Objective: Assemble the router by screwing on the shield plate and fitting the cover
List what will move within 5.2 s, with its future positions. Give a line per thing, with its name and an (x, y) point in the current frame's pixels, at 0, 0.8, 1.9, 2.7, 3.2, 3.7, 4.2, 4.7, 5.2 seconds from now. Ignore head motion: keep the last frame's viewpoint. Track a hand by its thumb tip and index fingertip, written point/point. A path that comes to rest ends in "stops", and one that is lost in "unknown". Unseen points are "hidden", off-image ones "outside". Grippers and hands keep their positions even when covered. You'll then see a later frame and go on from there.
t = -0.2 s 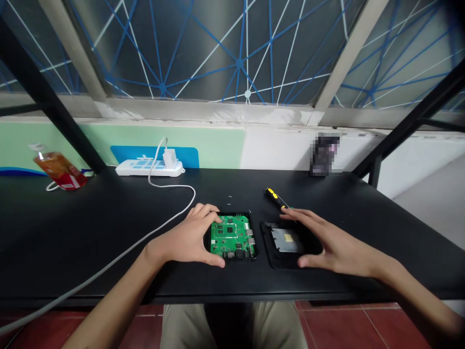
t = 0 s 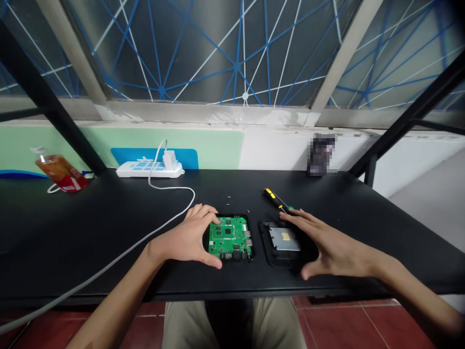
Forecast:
black router cover with metal shield plate: (285, 242) (246, 205) (236, 209) (233, 207) (233, 209) (235, 213) (230, 215) (230, 215) (233, 208)
left hand: (223, 269)/(220, 229) (229, 249)/(219, 205) (228, 232)/(226, 183) (225, 231)/(224, 183) (227, 232)/(225, 184) (231, 233)/(237, 188) (234, 245)/(221, 183) (234, 250)/(220, 182) (227, 236)/(212, 174)
right hand: (304, 273)/(284, 214) (254, 232)/(253, 170) (241, 236)/(245, 184) (243, 234)/(245, 182) (241, 234)/(249, 181) (234, 238)/(242, 187) (232, 255)/(241, 184) (236, 254)/(244, 183) (241, 244)/(254, 177)

